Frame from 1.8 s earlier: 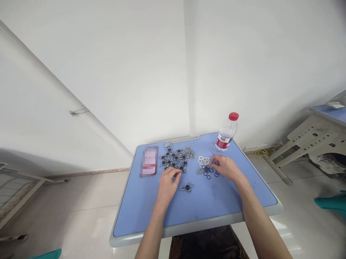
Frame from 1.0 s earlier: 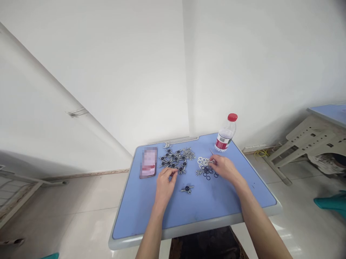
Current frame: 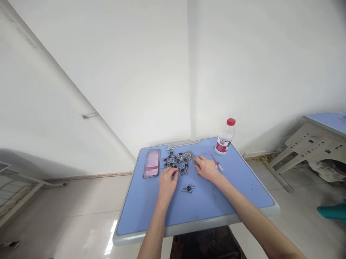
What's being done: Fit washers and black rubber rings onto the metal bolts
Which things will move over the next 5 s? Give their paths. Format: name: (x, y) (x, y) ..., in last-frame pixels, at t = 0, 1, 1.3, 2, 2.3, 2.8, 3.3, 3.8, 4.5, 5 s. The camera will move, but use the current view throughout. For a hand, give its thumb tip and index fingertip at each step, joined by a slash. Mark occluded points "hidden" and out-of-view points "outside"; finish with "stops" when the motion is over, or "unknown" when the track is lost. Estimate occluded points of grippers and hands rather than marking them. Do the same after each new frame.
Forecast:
left hand: (176, 173)/(180, 171) (187, 189)/(188, 187) (188, 188)/(190, 187) (190, 187)/(192, 184) (191, 186)/(193, 184) (190, 187)/(193, 183) (190, 187)/(192, 184) (191, 187)/(193, 184) (192, 187)/(194, 185) (193, 187)/(194, 187)
right hand: (197, 165)/(194, 161) (195, 185)/(193, 188) (194, 184)/(193, 186) (200, 174)/(199, 174) (214, 166)/(211, 167) (212, 172)/(207, 172) (212, 173)/(209, 172) (211, 172)/(211, 172) (202, 181)/(200, 185) (198, 182)/(195, 186)

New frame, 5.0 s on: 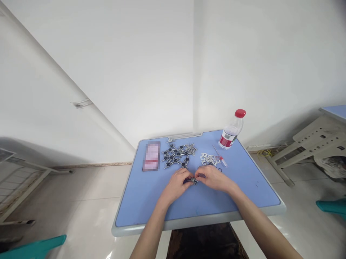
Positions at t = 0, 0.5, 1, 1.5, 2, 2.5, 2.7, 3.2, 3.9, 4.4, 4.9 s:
left hand: (193, 182)/(195, 182) (194, 183)/(195, 179) (194, 182)/(195, 179) (194, 182)/(195, 180) (194, 181)/(195, 179) (194, 182)/(197, 179) (194, 182)/(197, 177) (194, 181)/(197, 180) (194, 182)/(194, 179) (182, 168)/(183, 171) (182, 168)/(183, 171)
right hand: (198, 177)/(196, 181) (200, 165)/(198, 167) (207, 157)/(203, 166) (197, 166)/(200, 175) (197, 167)/(202, 177) (205, 160)/(205, 170) (204, 160)/(204, 170) (204, 160)/(204, 171) (219, 150)/(219, 161) (211, 157)/(211, 159) (212, 160)/(212, 155)

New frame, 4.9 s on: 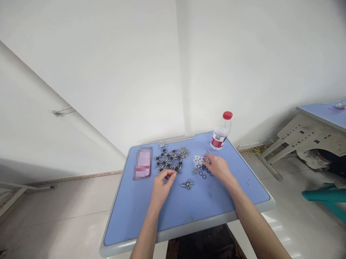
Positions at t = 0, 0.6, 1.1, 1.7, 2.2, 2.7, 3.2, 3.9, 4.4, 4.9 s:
left hand: (175, 173)/(176, 176) (175, 174)/(176, 176) (183, 176)/(188, 176) (183, 178)/(184, 185) (182, 178)/(184, 182) (184, 183)/(189, 184) (186, 187)/(188, 185) (187, 186)/(189, 185) (188, 188)/(189, 187) (187, 189)/(188, 188)
right hand: (205, 162)/(205, 158) (205, 162)/(204, 162) (186, 175)/(184, 176) (188, 176)/(188, 178) (193, 183)/(194, 185) (194, 183)/(193, 186) (191, 180)/(192, 184) (194, 180)/(192, 186) (196, 185)/(196, 188) (196, 186)/(197, 189)

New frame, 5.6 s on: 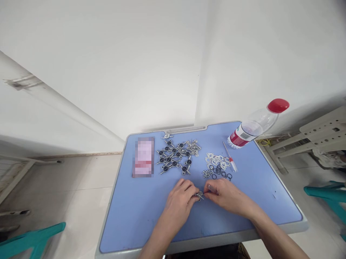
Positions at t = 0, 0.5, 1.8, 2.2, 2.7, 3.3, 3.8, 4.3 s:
metal bolt assembly with black round centre: (199, 194) (204, 202) (204, 202) (204, 202) (205, 202) (203, 200) stops
left hand: (198, 196)/(200, 196) (203, 204)/(206, 203) (202, 203)/(205, 203) (202, 203)/(204, 203) (202, 203)/(203, 204) (200, 201)/(202, 202) (201, 200)/(203, 201) (204, 201)/(203, 201)
right hand: (208, 193)/(208, 198) (218, 195)/(220, 203) (221, 218)/(209, 203) (221, 217)/(209, 203) (220, 216)/(209, 202) (228, 156)/(224, 167) (223, 158)/(222, 164) (220, 161)/(219, 165)

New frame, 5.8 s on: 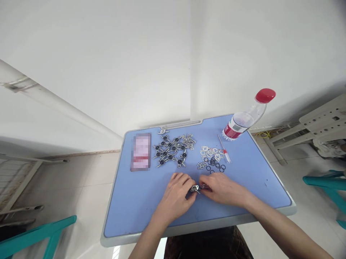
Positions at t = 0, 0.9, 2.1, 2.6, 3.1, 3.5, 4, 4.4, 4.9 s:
right hand: (204, 188)/(204, 189) (205, 189)/(206, 191) (205, 189)/(207, 192) (213, 164)/(216, 167) (211, 164)/(211, 166) (210, 164)/(207, 166) (212, 161)/(207, 163) (210, 163)/(205, 163) (209, 164)/(207, 165)

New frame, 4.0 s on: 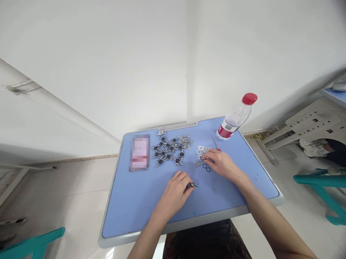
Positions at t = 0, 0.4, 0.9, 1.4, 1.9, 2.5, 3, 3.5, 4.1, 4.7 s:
right hand: (208, 159)/(203, 161) (206, 161)/(202, 161) (205, 162)/(203, 163) (204, 164)/(203, 166) (196, 184)/(194, 187) (198, 182)/(195, 185) (197, 177)/(194, 181) (197, 182)/(196, 185) (197, 182)/(195, 185) (196, 177)/(196, 180)

